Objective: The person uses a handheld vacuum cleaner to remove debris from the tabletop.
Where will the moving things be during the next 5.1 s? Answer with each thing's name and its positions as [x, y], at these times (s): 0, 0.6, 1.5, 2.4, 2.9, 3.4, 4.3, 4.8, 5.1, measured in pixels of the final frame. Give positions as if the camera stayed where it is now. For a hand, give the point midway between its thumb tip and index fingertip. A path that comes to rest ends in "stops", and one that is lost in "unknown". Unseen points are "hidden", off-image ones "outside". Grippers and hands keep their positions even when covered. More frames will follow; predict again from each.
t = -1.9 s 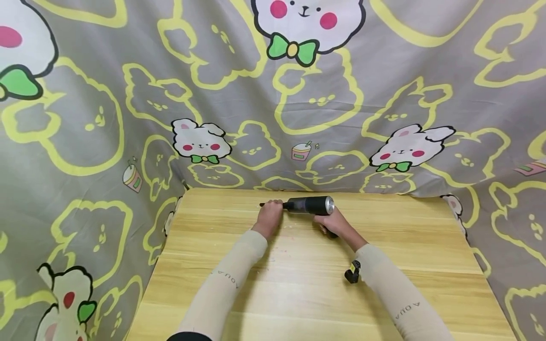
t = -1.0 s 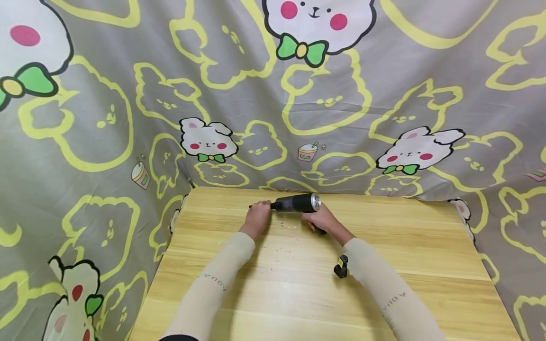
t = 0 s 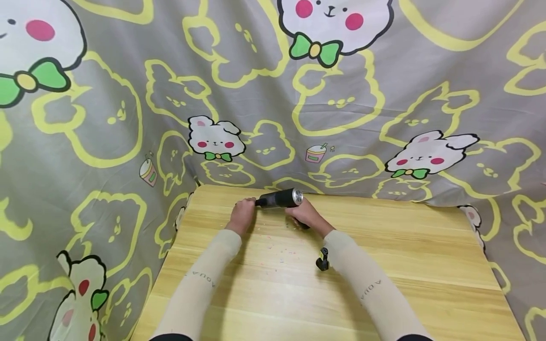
black handheld vacuum cleaner: [281, 199] [274, 196] [262, 199] [260, 204] [266, 205] [263, 210] [252, 224] [248, 232] [251, 235]
left hand: [251, 205] [248, 206] [238, 212] [238, 223] [243, 229] [241, 232] [230, 247] [226, 259] [227, 262]
right hand: [286, 212] [279, 209] [268, 211] [267, 213] [274, 216] [271, 221] [262, 237] [259, 246] [261, 248]

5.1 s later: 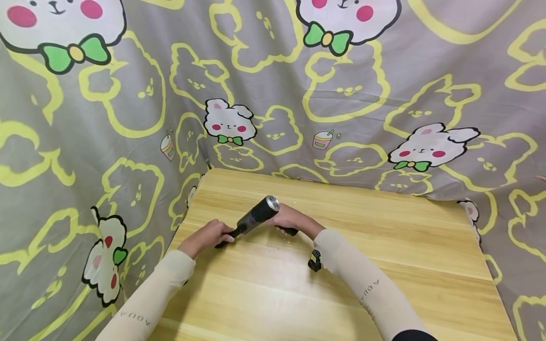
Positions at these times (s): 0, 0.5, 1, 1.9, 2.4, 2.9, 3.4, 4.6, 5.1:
black handheld vacuum cleaner: [258, 215] [266, 217] [277, 219] [289, 220] [291, 217] [281, 212] [269, 207] [277, 196] [280, 194]
left hand: [234, 239] [242, 245] [253, 249] [267, 249] [268, 246] [259, 237] [249, 231] [259, 220] [262, 217]
right hand: [267, 227] [274, 229] [287, 230] [300, 230] [304, 228] [295, 223] [281, 214] [287, 202] [291, 200]

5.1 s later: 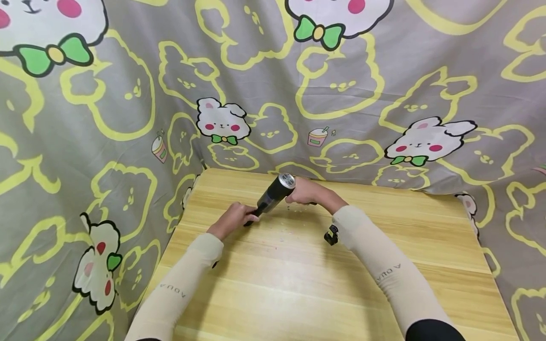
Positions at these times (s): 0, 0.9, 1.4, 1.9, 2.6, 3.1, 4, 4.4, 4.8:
black handheld vacuum cleaner: [276, 193] [274, 187] [268, 185] [260, 183] [268, 182] [279, 184] [293, 183] [299, 184] [305, 184]
left hand: [258, 217] [257, 208] [252, 205] [245, 199] [252, 197] [262, 199] [274, 198] [279, 199] [285, 199]
right hand: [287, 199] [285, 193] [279, 189] [272, 189] [279, 187] [291, 189] [305, 189] [310, 191] [316, 190]

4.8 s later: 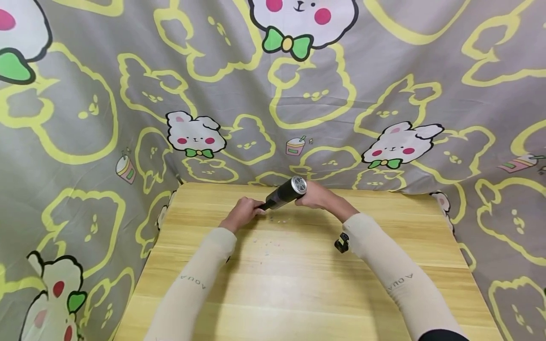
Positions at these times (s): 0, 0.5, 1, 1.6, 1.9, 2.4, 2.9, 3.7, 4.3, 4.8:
black handheld vacuum cleaner: [285, 193] [292, 193] [297, 193] [306, 193] [312, 195] [318, 197] [326, 200] [336, 207] [339, 214] [336, 215]
left hand: [266, 209] [273, 209] [277, 209] [284, 209] [289, 210] [294, 212] [301, 214] [304, 218] [302, 221] [297, 221]
right hand: [297, 199] [305, 200] [310, 200] [317, 200] [323, 200] [329, 203] [337, 206] [346, 220] [347, 228] [345, 230]

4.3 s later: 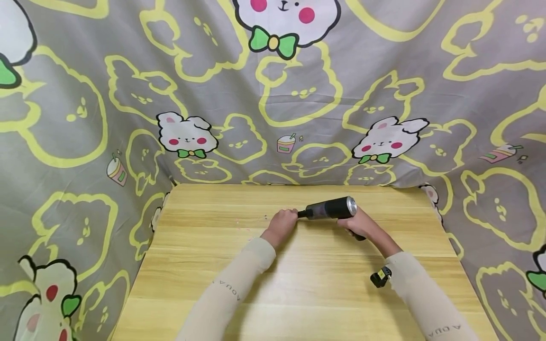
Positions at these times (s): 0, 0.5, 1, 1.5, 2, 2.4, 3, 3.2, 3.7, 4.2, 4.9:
black handheld vacuum cleaner: [331, 209] [328, 211] [326, 209] [323, 204] [323, 202] [323, 202] [323, 202] [324, 203] [329, 207] [328, 203] [321, 195]
right hand: [339, 223] [337, 225] [337, 224] [336, 219] [335, 215] [336, 217] [337, 217] [338, 216] [342, 222] [340, 219] [332, 210]

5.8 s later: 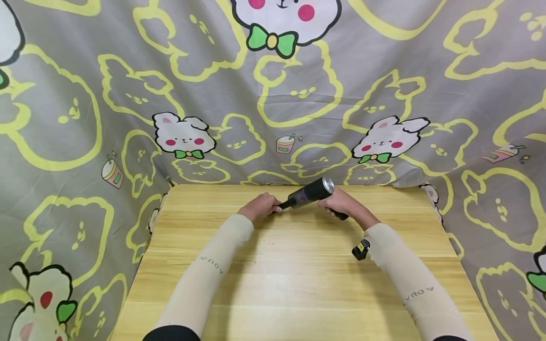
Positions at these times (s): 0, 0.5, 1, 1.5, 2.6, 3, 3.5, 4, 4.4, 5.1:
black handheld vacuum cleaner: [311, 192] [311, 193] [310, 194] [306, 195] [286, 194] [280, 194] [277, 194] [277, 196] [277, 198] [277, 203]
left hand: [281, 213] [279, 215] [278, 215] [275, 216] [260, 213] [255, 213] [252, 213] [251, 215] [252, 219] [249, 227]
right hand: [322, 208] [320, 208] [320, 209] [316, 210] [294, 204] [289, 204] [286, 205] [285, 208] [285, 208] [286, 214]

